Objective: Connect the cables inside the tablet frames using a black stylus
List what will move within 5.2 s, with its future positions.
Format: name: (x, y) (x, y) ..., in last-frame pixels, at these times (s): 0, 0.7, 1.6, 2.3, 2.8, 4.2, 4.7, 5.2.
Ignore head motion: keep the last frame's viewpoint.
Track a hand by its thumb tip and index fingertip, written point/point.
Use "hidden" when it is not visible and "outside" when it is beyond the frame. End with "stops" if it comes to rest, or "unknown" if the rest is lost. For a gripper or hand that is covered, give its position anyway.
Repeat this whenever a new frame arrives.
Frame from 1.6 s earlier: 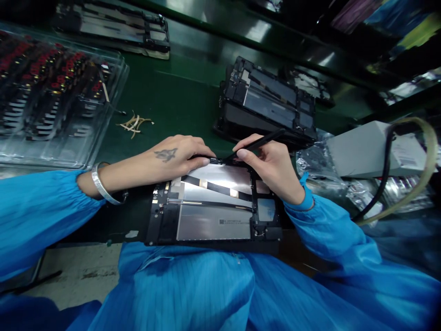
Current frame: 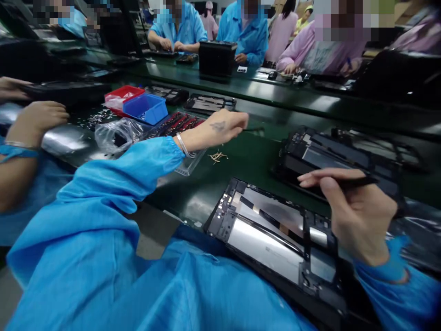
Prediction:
black stylus: (342, 185) (308, 177) (300, 184) (298, 184) (309, 183) (344, 197) hidden hidden
small black flex cable: (254, 131) (288, 178) (282, 195) (281, 198) (285, 189) (304, 194) hidden hidden
left hand: (235, 130)/(240, 133) (285, 166)/(295, 171) (239, 150)/(234, 153) (221, 156)/(221, 157) (294, 166)/(288, 170) (310, 175)/(300, 179) (182, 221)/(187, 220) (216, 224)/(220, 213)
right hand: (319, 177)/(307, 174) (287, 179)/(285, 182) (280, 185)/(278, 188) (278, 185)/(277, 188) (285, 181)/(283, 186) (304, 189)/(302, 196) unknown

